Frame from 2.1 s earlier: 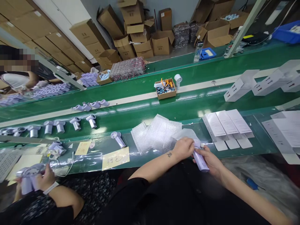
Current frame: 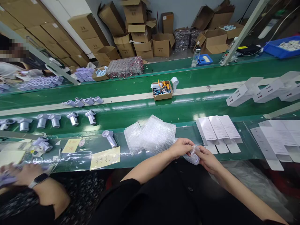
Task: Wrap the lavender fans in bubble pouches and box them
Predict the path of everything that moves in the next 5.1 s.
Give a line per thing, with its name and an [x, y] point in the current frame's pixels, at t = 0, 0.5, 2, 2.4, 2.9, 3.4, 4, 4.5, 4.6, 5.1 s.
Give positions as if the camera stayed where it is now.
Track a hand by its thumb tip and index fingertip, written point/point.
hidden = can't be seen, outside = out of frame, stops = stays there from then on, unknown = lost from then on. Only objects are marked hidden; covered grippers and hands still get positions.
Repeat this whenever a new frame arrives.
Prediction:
lavender handheld fan: [192, 157] [192, 147] [207, 140] [194, 132] hidden hidden hidden hidden hidden hidden
lavender handheld fan: [110, 137] [110, 137] [110, 137] [110, 137] [110, 137] [125, 129] [154, 138] [137, 156] [142, 155] [180, 159]
clear bubble pouch: [189, 153] [192, 147] [207, 140] [194, 132] hidden hidden hidden hidden hidden hidden
clear bubble pouch: hidden hidden hidden hidden hidden [137, 134] [137, 140] [146, 139] [150, 138] [171, 136]
white product box: [206, 131] [206, 131] hidden [192, 130] hidden hidden hidden [239, 94] stops
left hand: [191, 147]/[194, 146] [186, 155]/[192, 141] [200, 140]/[204, 140] [195, 138]/[193, 139] [135, 135]/[136, 135] [131, 136]/[132, 141] [136, 154]/[138, 154] [143, 144]/[146, 142] [147, 144]/[150, 144] [170, 148]/[172, 148]

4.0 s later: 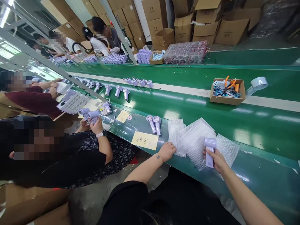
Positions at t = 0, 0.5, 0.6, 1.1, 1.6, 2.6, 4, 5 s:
lavender handheld fan: [210, 151] [216, 182] [219, 182] [276, 224] outside outside outside outside
clear bubble pouch: [177, 136] [199, 148] [206, 149] [245, 165] outside [277, 192] outside outside
white product box: outside outside outside outside outside outside hidden [267, 160]
left hand: [174, 151]/[175, 152] [196, 153]/[199, 152] [203, 157]/[206, 157] [243, 184]/[244, 185] [280, 197]/[279, 197] outside outside/[285, 153] outside
right hand: [205, 149]/[207, 147] [218, 185]/[209, 160] [218, 186]/[210, 164] [258, 201]/[255, 186] outside outside unknown

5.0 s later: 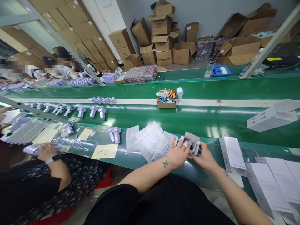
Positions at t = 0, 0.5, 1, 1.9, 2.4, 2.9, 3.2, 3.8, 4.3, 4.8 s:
lavender handheld fan: [117, 134] [117, 134] [117, 134] [125, 161] [135, 166] [170, 175] [187, 186] [198, 167] [175, 150] [179, 140]
clear bubble pouch: [132, 139] [132, 139] [132, 139] [131, 144] [135, 149] [167, 145] [177, 158] [197, 167] [175, 151] [178, 138]
white product box: [192, 143] hidden hidden hidden [251, 117] stops
white product box: [233, 154] [233, 154] [233, 154] [233, 154] [233, 154] [233, 154] [233, 154] [233, 154] [230, 149] [191, 149]
left hand: [193, 159]/[192, 147] [127, 138]/[128, 140] [122, 139]/[120, 142] [122, 152]/[125, 152] [121, 159]/[125, 159] [162, 166]/[165, 168] [181, 170]/[183, 172] [194, 166]/[194, 154] [170, 142]/[169, 143] [170, 136]/[170, 135]

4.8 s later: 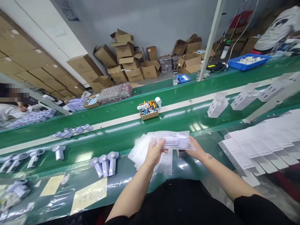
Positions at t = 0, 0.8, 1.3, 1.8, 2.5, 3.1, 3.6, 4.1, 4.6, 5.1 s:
lavender handheld fan: [172, 141] [184, 146] hidden hidden hidden hidden hidden hidden hidden hidden
lavender handheld fan: [112, 162] [112, 162] [113, 160] [138, 154] [175, 182] [189, 179] [199, 174] [193, 171] [189, 168] [177, 148]
clear bubble pouch: [171, 141] [184, 146] hidden hidden hidden hidden hidden hidden hidden hidden
clear bubble pouch: hidden hidden [165, 157] [165, 157] [168, 155] [172, 153] [178, 157] [192, 172] [191, 169] [178, 147]
white product box: [185, 148] [184, 144] [192, 125] [200, 108] stops
white product box: [236, 157] [236, 157] [236, 157] [236, 157] [236, 157] [236, 157] [236, 157] [236, 157] [236, 157] [213, 159]
left hand: [164, 140]/[163, 140] [189, 158]/[186, 148] [119, 159]/[119, 159] [135, 156]/[138, 162] [164, 164]/[166, 166] [178, 166]/[180, 166] [188, 162]/[188, 163] [192, 162]/[189, 164] [189, 164]/[188, 164] [168, 139]/[166, 141]
right hand: [186, 144]/[181, 137] [184, 152]/[184, 142] unknown

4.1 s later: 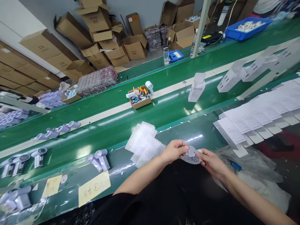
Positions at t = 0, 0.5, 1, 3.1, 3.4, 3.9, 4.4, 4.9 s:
lavender handheld fan: [191, 154] [191, 152] [177, 136] hidden hidden hidden hidden hidden
lavender handheld fan: [103, 159] [103, 159] [103, 159] [102, 159] [108, 160] [172, 152] [172, 175] [172, 174]
clear bubble pouch: [190, 156] [189, 152] [175, 134] hidden hidden hidden hidden hidden
white product box: [230, 133] [230, 133] [209, 139] [192, 91] stops
left hand: [191, 149]/[188, 150] [187, 149]/[186, 148] [163, 129]/[162, 130] [106, 164]/[101, 167] [110, 163]/[110, 167] [154, 163]/[155, 163] [156, 158]/[158, 158] [158, 160]/[159, 161]
right hand: [196, 153]/[199, 155] [235, 140]/[235, 146] [209, 149]/[219, 145] [161, 151]/[161, 146] [154, 152]/[156, 149] [170, 151]/[171, 147] [170, 173]/[170, 167] [167, 167]/[168, 164]

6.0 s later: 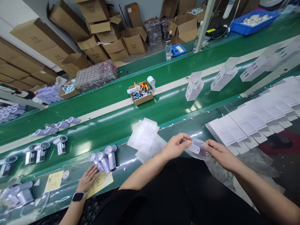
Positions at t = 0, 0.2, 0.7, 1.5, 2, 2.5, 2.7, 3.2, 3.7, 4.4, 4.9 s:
lavender handheld fan: [195, 148] [193, 146] [173, 138] [187, 139] hidden hidden hidden hidden hidden hidden hidden
lavender handheld fan: [111, 156] [111, 156] [111, 156] [111, 156] [111, 156] [115, 152] [142, 146] [175, 161] [170, 166] [190, 157] [198, 151]
clear bubble pouch: [197, 149] [194, 146] [172, 138] [187, 142] hidden hidden hidden hidden hidden hidden hidden
clear bubble pouch: hidden hidden hidden hidden [154, 151] [154, 151] [154, 151] [148, 147] [154, 145] [180, 136] [197, 143]
white product box: [221, 133] [221, 133] [205, 143] [182, 132] [184, 108] [186, 89] stops
left hand: [104, 171]/[104, 171] [90, 171]/[95, 179] [81, 165]/[89, 170] [186, 146]/[183, 137] [145, 140]/[146, 139] [118, 156]/[117, 160] [136, 154]/[141, 157] [144, 159]/[146, 158] [152, 155]/[154, 156] [178, 150]/[179, 150] [191, 146]/[192, 146]
right hand: [202, 146]/[204, 151] [206, 143]/[206, 145] [211, 150]/[216, 153] [182, 146]/[184, 134] unknown

